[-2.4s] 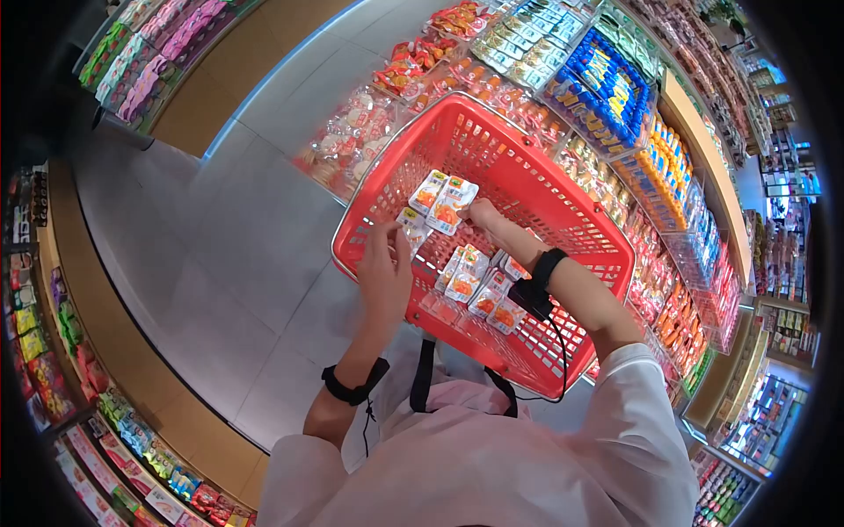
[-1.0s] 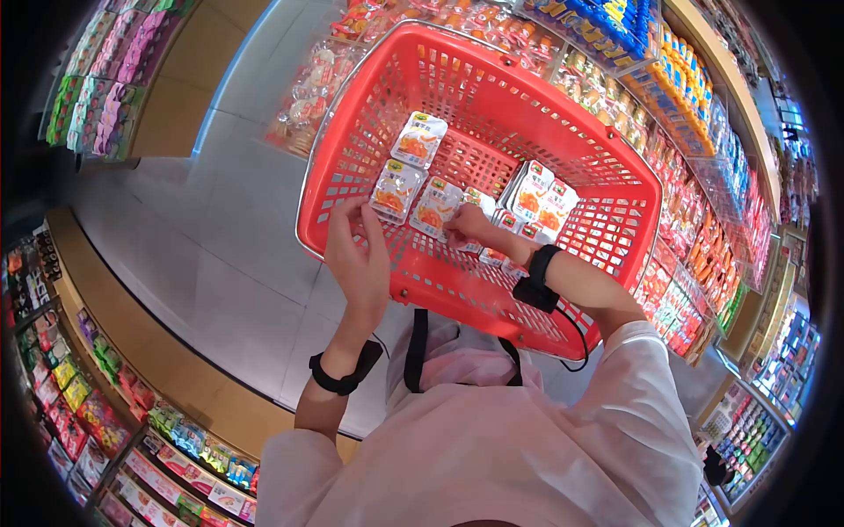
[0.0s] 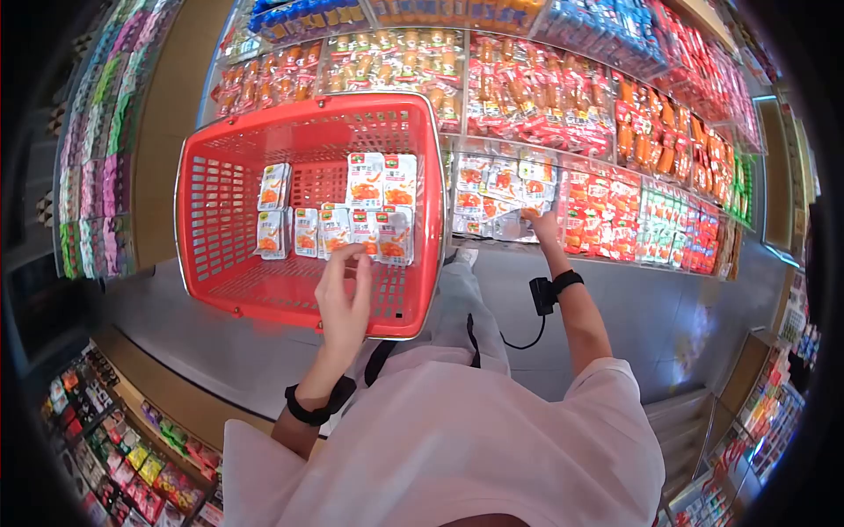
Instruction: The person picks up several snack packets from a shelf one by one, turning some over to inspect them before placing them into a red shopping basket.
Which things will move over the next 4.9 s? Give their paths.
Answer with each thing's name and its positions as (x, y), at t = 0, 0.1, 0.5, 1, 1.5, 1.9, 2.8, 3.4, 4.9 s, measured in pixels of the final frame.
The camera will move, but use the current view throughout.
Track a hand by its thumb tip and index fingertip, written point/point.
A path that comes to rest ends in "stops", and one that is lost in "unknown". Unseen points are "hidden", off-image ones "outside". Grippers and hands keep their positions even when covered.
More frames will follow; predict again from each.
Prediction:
white konjac packet with yellow label: (516, 225) (508, 224) (515, 224) (473, 287) (367, 309) (284, 300) (224, 301) (141, 288) (270, 187)
left hand: (362, 261)/(361, 251) (372, 266)/(369, 255) (349, 273)/(348, 264) (391, 318)/(404, 304) (342, 319)/(348, 312) (266, 325)/(275, 317) (212, 300)/(220, 289) (175, 277)/(181, 274) (186, 262)/(190, 261)
right hand: (524, 211)/(542, 218) (515, 209)/(542, 212) (533, 216)/(540, 221) (478, 316)/(470, 302) (385, 303)/(393, 305) (290, 285)/(300, 290) (199, 264)/(213, 317) (126, 266)/(142, 302) (135, 226)/(151, 231)

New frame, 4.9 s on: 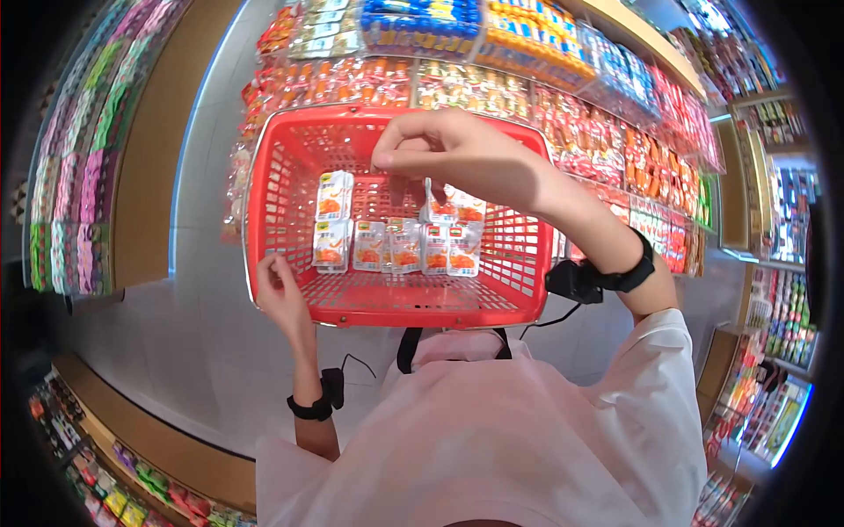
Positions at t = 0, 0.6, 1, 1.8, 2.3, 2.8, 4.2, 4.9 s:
white konjac packet with orange label: hidden (540, 242) (542, 246) (602, 250) (522, 250) (356, 205) (402, 243) (402, 243)
left hand: (281, 258)/(281, 258) (512, 250)/(507, 252) (551, 240)/(546, 243) (610, 252)/(604, 243) (495, 255)/(492, 238) (278, 280)/(274, 274) (515, 252)/(510, 242) (555, 246)/(549, 239)
right hand: (384, 162)/(390, 178) (549, 239)/(562, 235) (555, 245)/(560, 247) (641, 280)/(645, 267) (552, 247)/(546, 248) (367, 195)/(372, 197) (591, 222)/(587, 227) (587, 228)/(588, 227)

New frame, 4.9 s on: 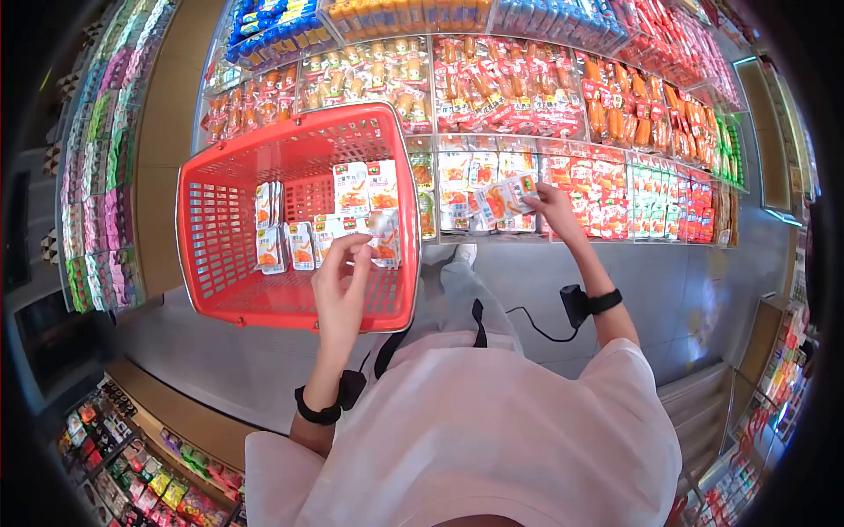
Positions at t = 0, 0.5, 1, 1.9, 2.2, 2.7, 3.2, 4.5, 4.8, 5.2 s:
white konjac packet with orange label: (506, 199) (456, 290) (364, 273) (307, 290) (246, 310) (275, 267) (302, 247) stops
white konjac packet with orange label: hidden hidden hidden hidden hidden hidden hidden hidden (500, 216) (491, 244)
left hand: (366, 251)/(367, 241) (432, 278)/(432, 280) (348, 278)/(349, 277) (275, 297)/(283, 276) (245, 291)/(252, 276) (208, 288)/(206, 283) (215, 285)/(212, 281) (378, 246)/(375, 238) (386, 240)/(386, 232) (439, 251)/(442, 247)
right hand: (525, 200)/(528, 197) (481, 238)/(471, 217) (406, 243)/(409, 248) (316, 246)/(307, 285) (261, 274)/(261, 304) (285, 253)/(289, 256) (318, 247)/(324, 248) (519, 215)/(520, 201) (524, 219)/(526, 211) (517, 236)/(522, 235)

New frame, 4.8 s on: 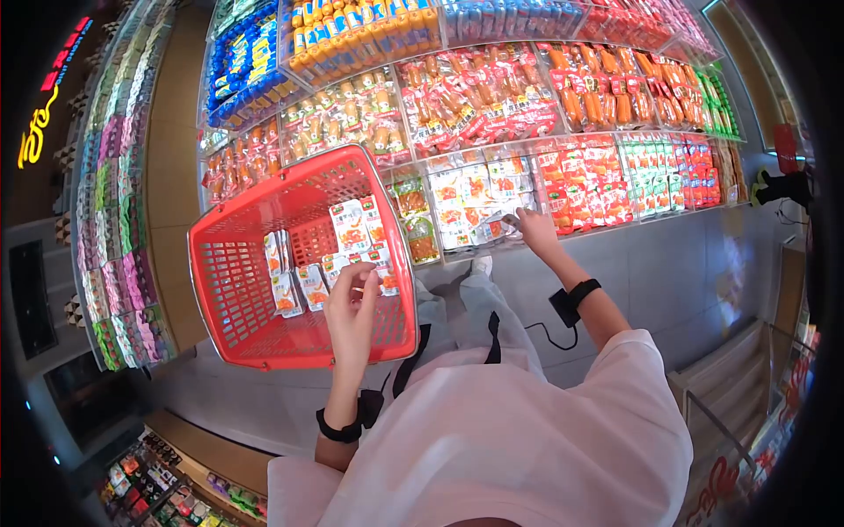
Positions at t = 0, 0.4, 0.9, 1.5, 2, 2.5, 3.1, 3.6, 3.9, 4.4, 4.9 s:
white konjac packet with orange label: (497, 227) (471, 263) (452, 279) (454, 280) (447, 286) (384, 297) (318, 287) (336, 279) stops
white konjac packet with yellow label: hidden hidden hidden hidden hidden hidden hidden hidden hidden (493, 221) (513, 170)
left hand: (374, 276)/(374, 269) (415, 283)/(419, 278) (406, 330)/(413, 321) (349, 315)/(353, 310) (349, 314)/(354, 309) (318, 315)/(322, 311) (262, 327)/(261, 326) (264, 324)/(266, 325) (269, 321)/(271, 320) (354, 292)/(349, 274) (359, 291)/(353, 276)
right hand: (521, 224)/(522, 217) (491, 254)/(498, 251) (442, 273)/(431, 284) (440, 277)/(426, 297) (426, 280)/(417, 301) (395, 290)/(402, 293) (311, 278)/(319, 282) (277, 287)/(288, 290) (294, 256)/(310, 259) (505, 198)/(515, 202) (507, 163)/(515, 179)

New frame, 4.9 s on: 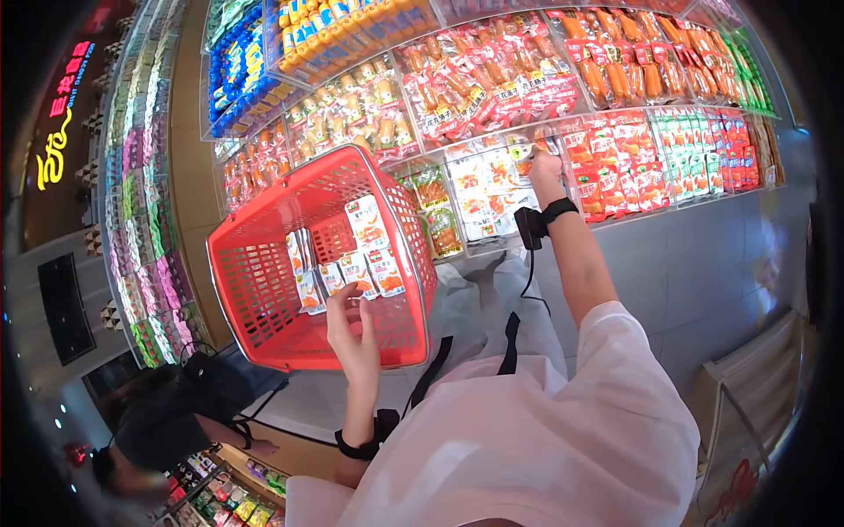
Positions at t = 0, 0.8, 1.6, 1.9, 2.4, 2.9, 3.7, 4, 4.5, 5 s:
white konjac packet with yellow label: (538, 153) (491, 341) (497, 321) (473, 320) (414, 362) (335, 323) (293, 272) (303, 293) stops
left hand: (362, 302)/(355, 287) (462, 347)/(464, 323) (381, 314)/(382, 301) (385, 316)/(388, 306) (370, 320)/(373, 312) (318, 354)/(331, 338) (243, 345)/(244, 341) (243, 349)/(242, 344) (243, 347)/(244, 342) (260, 335)/(262, 326)
right hand: (531, 145)/(540, 162) (539, 266)/(519, 248) (486, 298)/(463, 328) (461, 294)/(435, 328) (404, 339)/(392, 365) (340, 310)/(349, 313) (295, 266)/(297, 269) (306, 290)/(310, 289) (315, 297)/(321, 297) (205, 340)/(225, 345)

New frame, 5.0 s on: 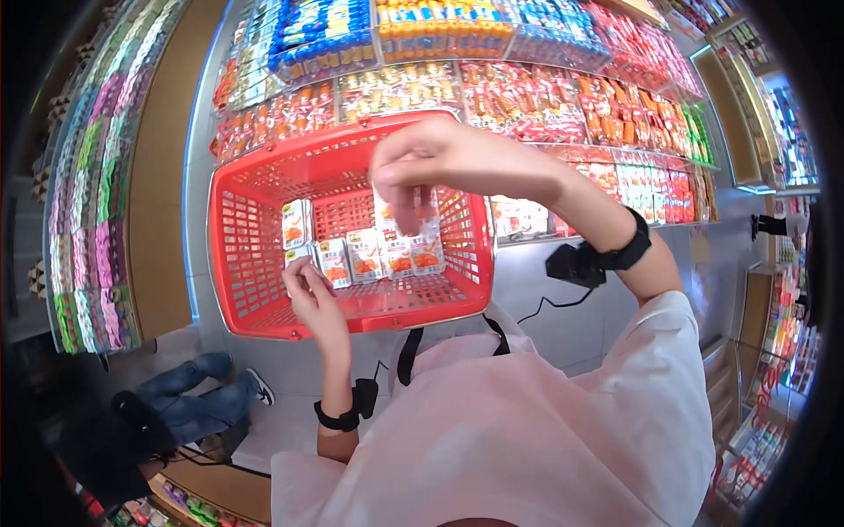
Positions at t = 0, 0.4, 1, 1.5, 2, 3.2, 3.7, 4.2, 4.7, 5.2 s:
white konjac packet with yellow label: hidden hidden (509, 179) (577, 199) (534, 267) (523, 209) (493, 223) (381, 283) (295, 244) (281, 229)
left hand: (308, 268)/(310, 259) (434, 228)/(428, 221) (469, 218)/(460, 210) (560, 239)/(553, 230) (515, 257)/(517, 259) (412, 266)/(419, 274) (399, 271)/(411, 273) (354, 286)/(361, 280) (239, 298)/(239, 298) (250, 291)/(250, 292)
right hand: (383, 178)/(393, 201) (542, 202)/(543, 201) (510, 194)/(511, 176) (589, 209)/(576, 195) (551, 256)/(534, 252) (514, 204)/(516, 244) (476, 226)/(481, 259) (393, 266)/(406, 272) (298, 233)/(304, 234) (294, 213)/(295, 218)

